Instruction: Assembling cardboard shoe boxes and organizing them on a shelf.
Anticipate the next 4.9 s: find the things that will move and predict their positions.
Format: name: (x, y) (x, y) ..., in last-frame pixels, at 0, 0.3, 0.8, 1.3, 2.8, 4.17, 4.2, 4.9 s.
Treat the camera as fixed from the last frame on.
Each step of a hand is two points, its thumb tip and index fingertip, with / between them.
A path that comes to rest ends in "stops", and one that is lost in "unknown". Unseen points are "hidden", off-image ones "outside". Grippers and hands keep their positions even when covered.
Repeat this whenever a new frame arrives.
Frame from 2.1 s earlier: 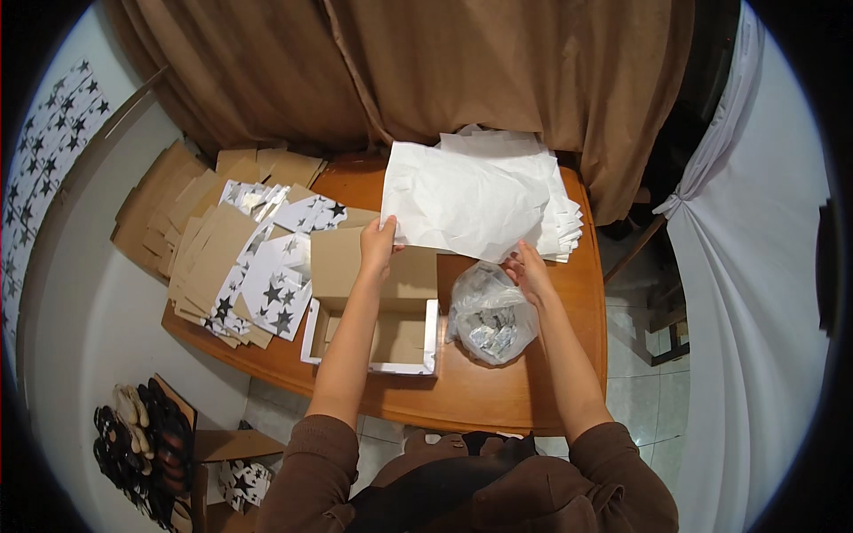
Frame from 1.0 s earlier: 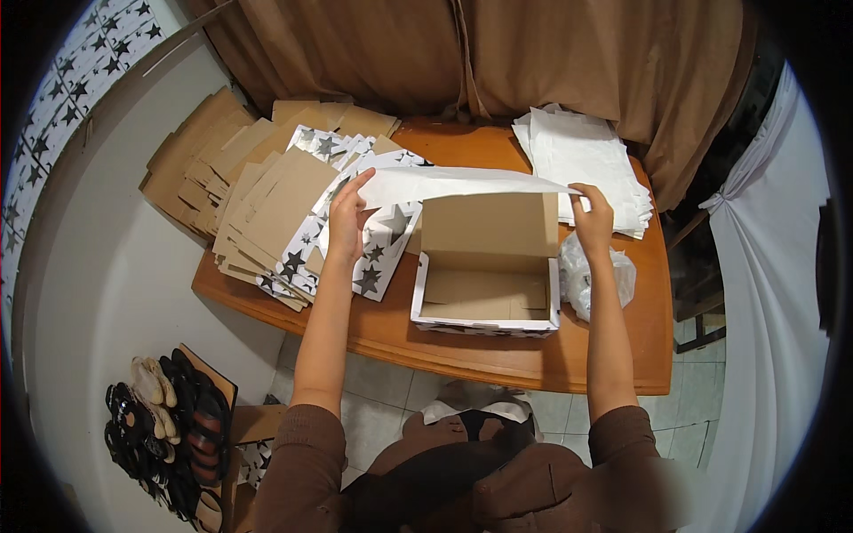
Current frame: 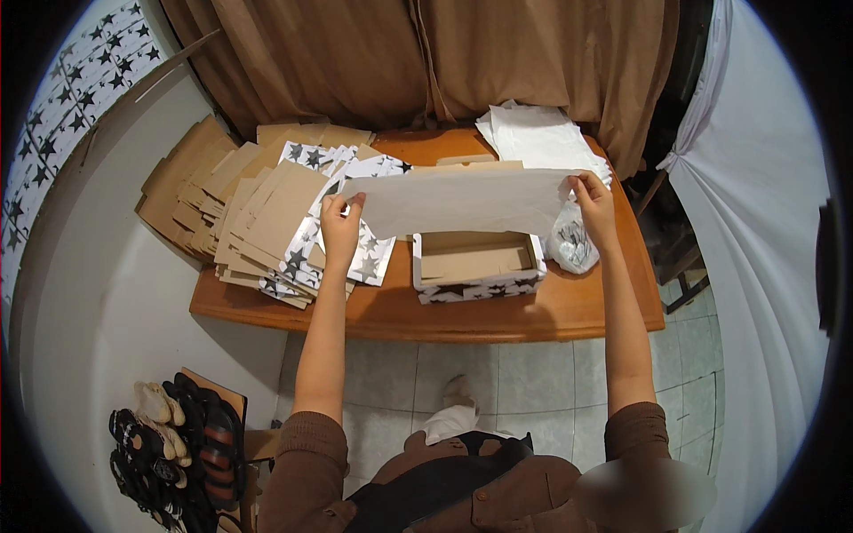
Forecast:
white tissue paper sheet: (462, 201) (478, 242) (478, 247) (476, 240) (477, 286) (479, 287) (480, 287) (478, 266)
left hand: (361, 198)/(358, 195) (385, 217)/(374, 227) (405, 224)/(400, 227) (411, 225)/(396, 212) (450, 314)/(456, 272) (468, 290)/(463, 282) (472, 290)/(466, 281) (543, 249)/(543, 245)
right hand: (571, 179)/(567, 181) (578, 196)/(575, 196) (551, 209)/(557, 193) (542, 211)/(546, 194) (518, 295)/(495, 267) (496, 289)/(493, 278) (493, 290)/(490, 278) (562, 250)/(558, 246)

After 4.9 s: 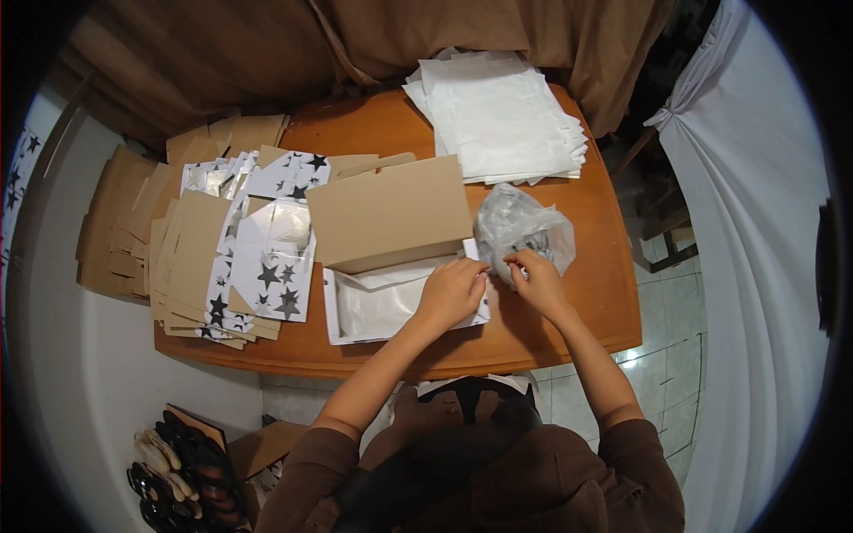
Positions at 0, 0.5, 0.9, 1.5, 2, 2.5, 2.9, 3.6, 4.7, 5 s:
small silica gel packet: hidden hidden (572, 252) (543, 265) (400, 288) (317, 318) stops
left hand: (483, 277)/(484, 268) (506, 270)/(504, 262) (526, 256)/(514, 249) (503, 264)/(494, 264) (378, 283)/(374, 276) (339, 298)/(341, 292) (364, 314)/(368, 308) (373, 318)/(373, 313) (351, 181)/(345, 170) (349, 245)/(348, 235)
right hand: (512, 267)/(508, 261) (522, 261)/(518, 253) (535, 251)/(532, 249) (511, 262)/(508, 262) (421, 277)/(421, 271) (385, 288)/(385, 278) (386, 318)/(387, 318) (379, 324)/(381, 333) (416, 158)/(411, 152) (421, 233)/(417, 224)

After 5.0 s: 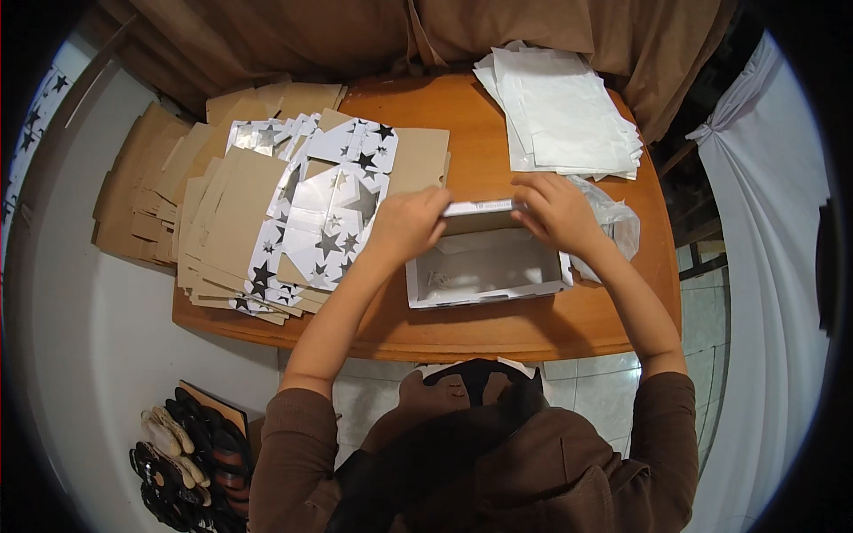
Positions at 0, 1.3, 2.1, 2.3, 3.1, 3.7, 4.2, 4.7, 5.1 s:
left hand: (440, 216)/(443, 205) (459, 289)/(475, 268) (460, 301)/(474, 280) (459, 305)/(472, 286) (462, 309)/(464, 302) (467, 312)/(465, 304) (483, 320)/(484, 312) (477, 318)/(489, 309) (476, 317)/(489, 306)
right hand: (523, 211)/(522, 201) (526, 297)/(519, 271) (528, 294)/(511, 277) (529, 296)/(514, 280) (527, 301)/(529, 294) (524, 304)/(526, 296) (508, 319)/(509, 310) (506, 318)/(505, 307) (507, 318)/(502, 307)

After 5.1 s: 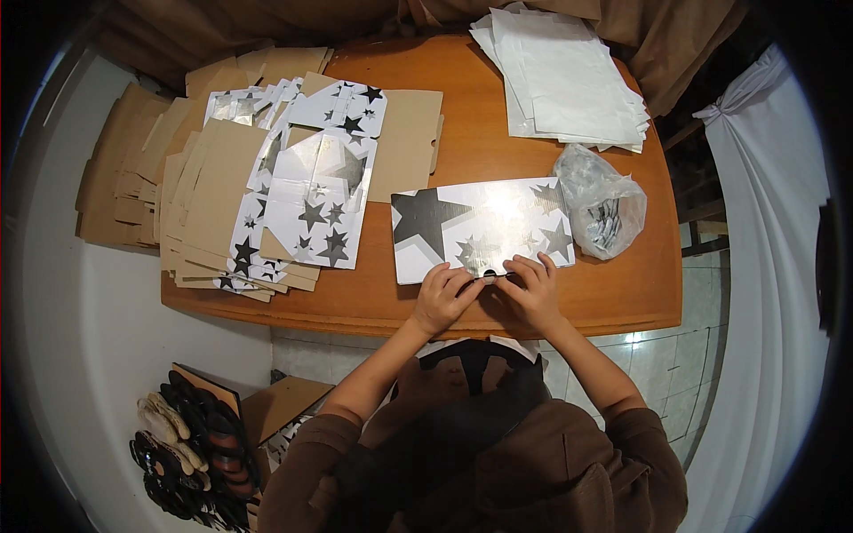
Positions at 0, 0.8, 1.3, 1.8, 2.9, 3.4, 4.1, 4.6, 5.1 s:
star-patterned shoe box: (482, 231) (483, 230) (483, 228) (480, 227) (481, 227) (487, 200) (491, 204) (517, 214) (506, 194)
left hand: (470, 291)/(484, 280) (473, 289)/(477, 284) (479, 283)/(481, 271) (500, 279)/(494, 236) (493, 279)/(496, 241) (441, 210)/(459, 170) (467, 301)/(448, 237) (496, 290)/(485, 246) (491, 272)/(519, 238)
right hand: (502, 292)/(498, 281) (502, 292)/(499, 279) (506, 286)/(502, 277) (520, 232)/(515, 217) (529, 198)/(520, 182) (545, 208)/(545, 197) (545, 246)/(540, 220) (574, 243)/(569, 195) (550, 245)/(544, 207)

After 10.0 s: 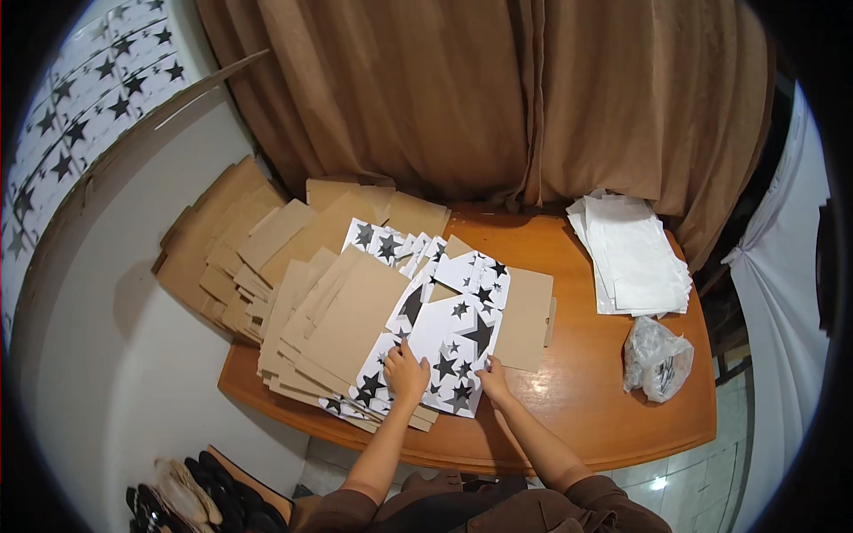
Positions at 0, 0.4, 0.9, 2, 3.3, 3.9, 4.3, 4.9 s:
star-patterned shoe box: (456, 332) (467, 325) (557, 352) (555, 349) (568, 355) (577, 356) (571, 355) (569, 356)
left hand: (421, 361)/(401, 340) (468, 348)/(460, 332) (543, 329)/(517, 298) (542, 362)/(517, 326) (559, 376)/(537, 348) (544, 358)/(534, 340) (553, 363)/(531, 328) (543, 347)/(525, 330)
right hand: (470, 371)/(482, 353) (489, 340)/(491, 338) (581, 344)/(575, 326) (592, 328)/(606, 311) (572, 349)/(564, 328) (584, 392)/(577, 376) (570, 394)/(564, 382) (576, 376)/(563, 369)

